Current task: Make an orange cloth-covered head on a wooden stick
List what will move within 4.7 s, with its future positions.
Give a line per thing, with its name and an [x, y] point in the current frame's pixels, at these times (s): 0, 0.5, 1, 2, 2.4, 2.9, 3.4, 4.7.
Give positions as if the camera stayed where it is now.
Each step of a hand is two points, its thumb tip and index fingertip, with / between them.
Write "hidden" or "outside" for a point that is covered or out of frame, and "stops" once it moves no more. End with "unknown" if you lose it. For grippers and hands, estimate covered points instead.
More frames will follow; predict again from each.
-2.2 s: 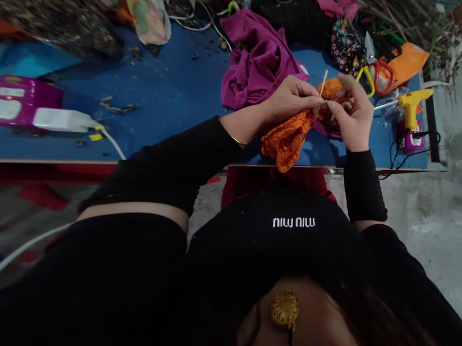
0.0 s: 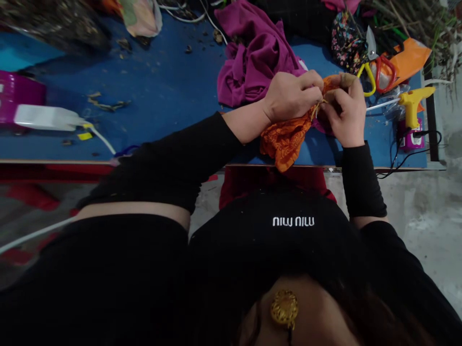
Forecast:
orange cloth-covered head on a wooden stick: [295, 131] [295, 131] [297, 127] [297, 121] [298, 119] [297, 123] [297, 125] [296, 130]
thin yellow string: [319, 105] [316, 106] [319, 99] [315, 97] [316, 96] [325, 76] [327, 82] [328, 99]
left hand: [320, 99]/[314, 99] [319, 96]/[319, 103] [320, 84]/[312, 91] [315, 74]/[310, 74] [314, 73]/[310, 73] [324, 82]/[318, 82] [323, 89]/[326, 89] [320, 106]/[322, 107]
right hand: [320, 104]/[323, 102] [342, 105]/[340, 116] [337, 104]/[329, 116] [313, 121]/[317, 133] [314, 119]/[317, 133] [328, 88]/[330, 103] [327, 82]/[326, 99] [331, 40]/[328, 75]

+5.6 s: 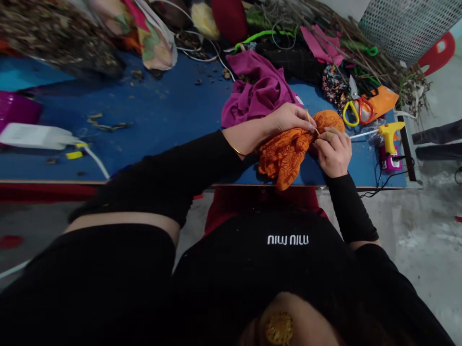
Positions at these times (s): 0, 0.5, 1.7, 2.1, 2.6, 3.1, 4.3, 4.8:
orange cloth-covered head on a wooden stick: [292, 148] [293, 148] [291, 158] [291, 159] [291, 159] [292, 154] [296, 150] [300, 151]
thin yellow string: [315, 128] [313, 130] [312, 136] [312, 134] [312, 133] [312, 131] [309, 132] [311, 137]
left hand: [316, 132]/[314, 127] [313, 132]/[313, 128] [311, 128]/[315, 125] [312, 129]/[313, 127] [312, 129]/[313, 128] [312, 130]/[311, 128] [308, 113]/[300, 115] [303, 145]/[302, 135]
right hand: [316, 142]/[313, 141] [316, 139]/[315, 138] [320, 125]/[316, 121] [315, 124]/[312, 125] [314, 126]/[312, 124] [318, 133]/[321, 133] [306, 158]/[307, 158] [315, 132]/[339, 113]

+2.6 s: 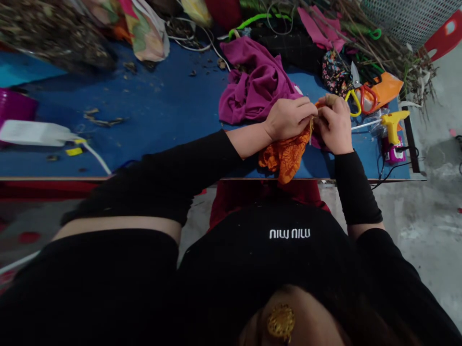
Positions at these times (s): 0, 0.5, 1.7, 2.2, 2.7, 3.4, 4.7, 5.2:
orange cloth-covered head on a wooden stick: [291, 151] [291, 146] [294, 140] [298, 141] [275, 49] [284, 81] [285, 86] [276, 94]
thin yellow string: [312, 124] [312, 122] [309, 124] [311, 129] [296, 20] [299, 54] hidden hidden
left hand: [312, 120]/[313, 119] [312, 121]/[311, 119] [307, 103]/[299, 106] [304, 137]/[302, 127] [294, 6]/outside [298, 66]/[306, 31] [297, 73]/[294, 66] [294, 84]/[290, 75]
right hand: [315, 117]/[313, 115] [318, 124]/[322, 124] [307, 150]/[308, 150] [316, 123]/[341, 102] [306, 47]/outside [360, 45]/[351, 27] [337, 74]/[350, 11] [332, 49]/[340, 36]

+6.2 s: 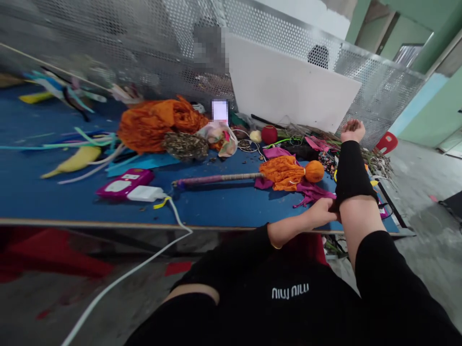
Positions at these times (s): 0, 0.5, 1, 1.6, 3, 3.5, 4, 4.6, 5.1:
orange cloth-covered head on a wooden stick: [284, 172] [284, 172] [284, 172] [284, 172] [284, 172] [284, 172] [288, 174] [288, 174] [299, 165]
thin yellow string: [305, 172] [305, 172] [305, 172] [305, 172] [305, 172] [305, 172] [302, 173] [301, 172] [321, 166]
left hand: [345, 224]/[347, 218] [342, 216]/[338, 222] [372, 230]/[358, 220] [363, 198]/[364, 200] [354, 236]/[351, 236] [340, 233]/[334, 230] [290, 180]/[289, 169] [291, 178]/[289, 168] [281, 165]/[276, 162]
right hand: [360, 122]/[356, 122] [367, 129]/[364, 128] [345, 120]/[349, 119] [326, 147]/[331, 144] unknown

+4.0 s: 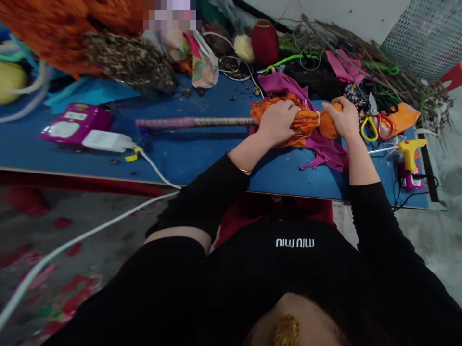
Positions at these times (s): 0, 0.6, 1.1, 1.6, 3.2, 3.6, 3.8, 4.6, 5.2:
orange cloth-covered head on a wooden stick: [297, 122] [297, 122] [315, 108] [316, 115] [322, 119] [328, 118] [352, 95] [310, 140] [319, 132]
thin yellow string: [318, 120] [318, 119] [350, 112] [345, 118] hidden [342, 111] [359, 68] hidden hidden
left hand: [301, 130]/[300, 112] [302, 127]/[301, 111] [287, 105]/[281, 99] [291, 88]/[289, 84] [319, 86]/[312, 84] [326, 115]/[325, 108] [338, 83]/[333, 82] unknown
right hand: [321, 103]/[328, 108] [323, 119]/[334, 105] [367, 105]/[372, 100] [361, 99]/[370, 99] [339, 115]/[336, 117] [375, 100]/[377, 97] [388, 101]/[386, 95] [317, 122]/[320, 121] [339, 119]/[335, 116]

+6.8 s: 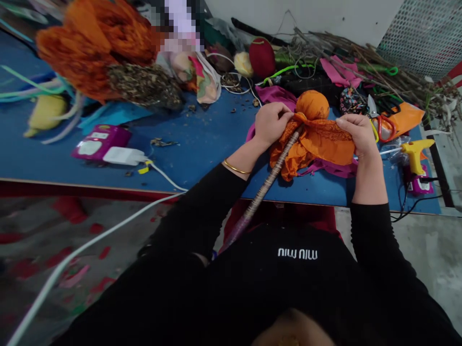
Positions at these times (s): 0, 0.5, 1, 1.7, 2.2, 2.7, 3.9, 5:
orange cloth-covered head on a wooden stick: [307, 137] [303, 138] [284, 134] [283, 142] [295, 154] [299, 156] [290, 146] [304, 162]
scissors with yellow and red handles: [378, 123] [378, 123] [378, 123] [378, 123] [378, 123] [378, 123] [410, 136] [331, 209]
left hand: [289, 114]/[288, 117] [285, 112]/[281, 116] [270, 101]/[266, 108] [313, 136]/[315, 136] [312, 133]/[308, 139] [309, 148]/[304, 141] [299, 165]/[311, 156] [314, 175]/[313, 179]
right hand: [333, 120]/[337, 128] [327, 130]/[328, 127] [332, 114]/[330, 110] [324, 109]/[322, 109] [318, 147]/[329, 131] [340, 161]/[337, 160] [393, 141]/[405, 125] [336, 198]/[316, 194]

